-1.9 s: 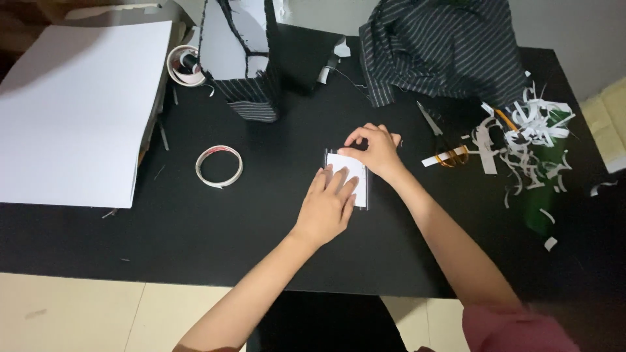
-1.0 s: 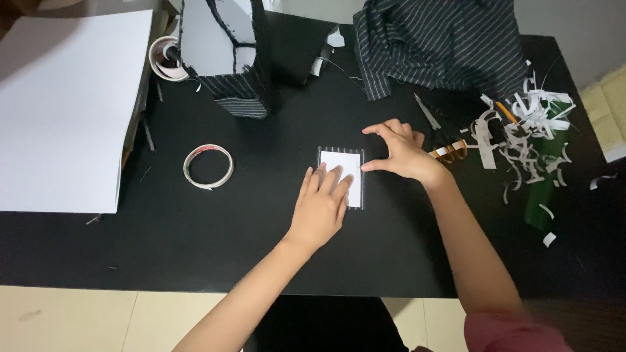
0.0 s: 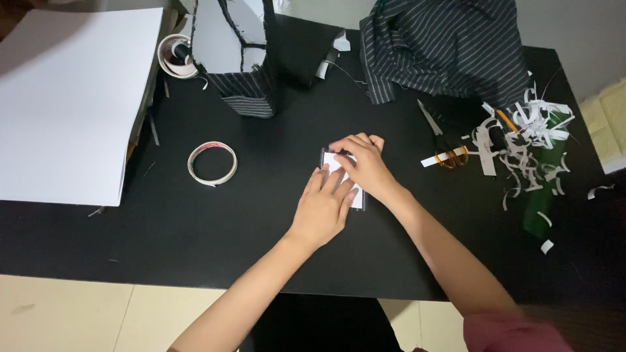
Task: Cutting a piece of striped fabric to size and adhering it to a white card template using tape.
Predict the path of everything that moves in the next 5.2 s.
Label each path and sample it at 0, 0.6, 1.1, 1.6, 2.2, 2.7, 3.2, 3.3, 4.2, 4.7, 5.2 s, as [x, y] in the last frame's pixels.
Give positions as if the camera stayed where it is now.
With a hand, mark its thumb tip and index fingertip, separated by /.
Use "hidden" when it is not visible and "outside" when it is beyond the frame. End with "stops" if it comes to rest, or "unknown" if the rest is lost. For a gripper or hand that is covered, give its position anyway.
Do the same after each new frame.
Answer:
right hand: [336, 158]/[331, 151] [335, 156]/[324, 151] [337, 156]/[322, 157] [336, 162]/[333, 150] [338, 164]/[333, 164] [340, 163]/[325, 158] [346, 167]/[337, 157] [347, 171]/[341, 165] [351, 173]/[361, 172] [372, 152]/[375, 170] [384, 148]/[364, 139]

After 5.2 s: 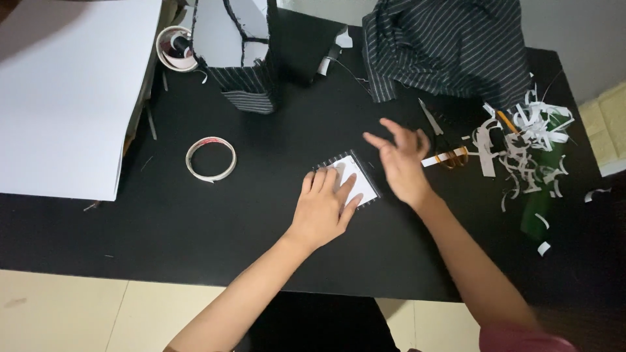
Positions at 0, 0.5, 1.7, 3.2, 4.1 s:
right hand: [385, 147]/[366, 138] [380, 145]/[370, 133] [355, 174]/[354, 134] [400, 201]/[393, 158] [338, 197]/[335, 148]

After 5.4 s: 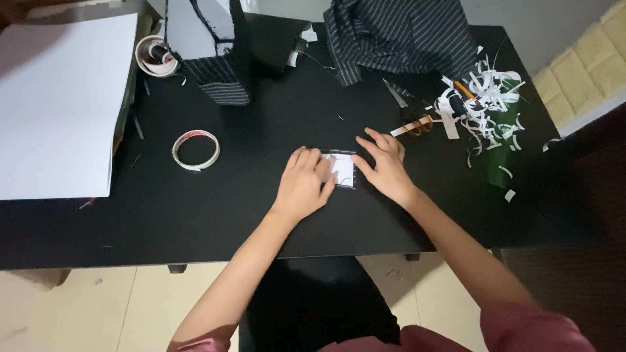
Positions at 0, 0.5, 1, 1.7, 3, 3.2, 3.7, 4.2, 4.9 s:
white card backed with striped fabric: [334, 169] [331, 167] [330, 167] [321, 143] stops
left hand: [334, 179]/[327, 168] [347, 188]/[341, 168] [348, 188]/[342, 167] [341, 162]/[331, 142] stops
right hand: [353, 159]/[356, 140] [346, 151]/[346, 131] [343, 151]/[343, 133] [326, 123]/[325, 105] [348, 108]/[324, 120] [336, 127]/[335, 120] [328, 129]/[329, 126] [329, 130]/[321, 118] [334, 139]/[324, 127]

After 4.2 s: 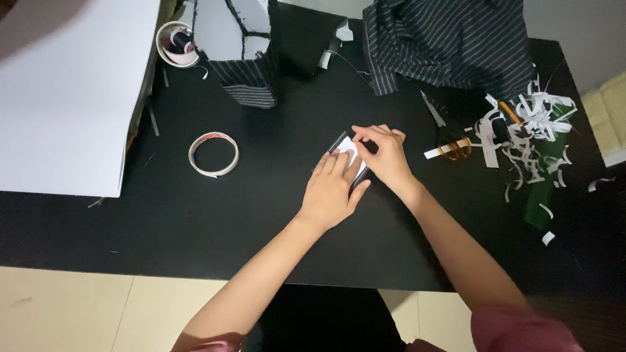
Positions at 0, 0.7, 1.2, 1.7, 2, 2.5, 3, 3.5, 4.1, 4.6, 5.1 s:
right hand: [357, 146]/[351, 133] [362, 156]/[353, 142] [363, 155]/[359, 140] [374, 150]/[371, 133] [368, 157]/[367, 145] [364, 164]/[367, 158] [369, 155]/[378, 167] [364, 161]/[365, 144] [361, 164]/[364, 140] [362, 153]/[355, 152] [357, 142]/[340, 143]

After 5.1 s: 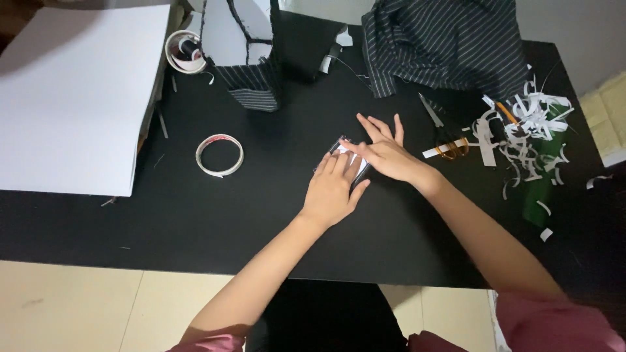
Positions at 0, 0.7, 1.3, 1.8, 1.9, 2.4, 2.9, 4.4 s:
left hand: [369, 183]/[359, 159] [328, 175]/[327, 153] [316, 158]/[311, 141] [341, 186]/[333, 161] [343, 185]/[334, 160] [337, 163]/[324, 133] [312, 160]/[314, 136] [300, 158]/[304, 148]
right hand: [357, 143]/[341, 144] [342, 159]/[346, 139] [425, 117]/[413, 145] [364, 141]/[365, 144] [383, 127]/[381, 131] [387, 114]/[390, 111] [364, 146]/[361, 138] [454, 147]/[458, 140]

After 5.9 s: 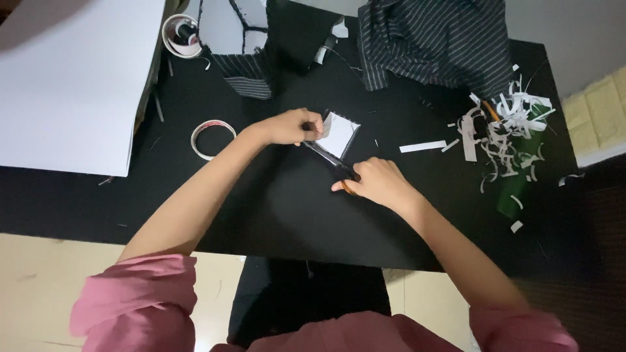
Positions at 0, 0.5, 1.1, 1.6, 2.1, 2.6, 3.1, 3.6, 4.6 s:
orange-handled scissors: [338, 165] [339, 165] [386, 153] [376, 136] [370, 129] [368, 132] [358, 130] [361, 136] [353, 167]
left hand: [320, 137]/[320, 137] [308, 114]/[308, 114] [337, 122]/[333, 113] [331, 108]/[331, 109] [332, 107]/[332, 108] [330, 105]/[329, 109] [335, 107]/[331, 104] [330, 103]/[326, 101] [312, 137]/[311, 138]
right hand: [338, 186]/[359, 184] [341, 189]/[365, 187] [373, 174]/[403, 176] [380, 157]/[399, 149] [377, 147]/[392, 138] [378, 149]/[394, 141] [369, 148]/[383, 141] [372, 155]/[385, 148] [363, 191]/[383, 185]

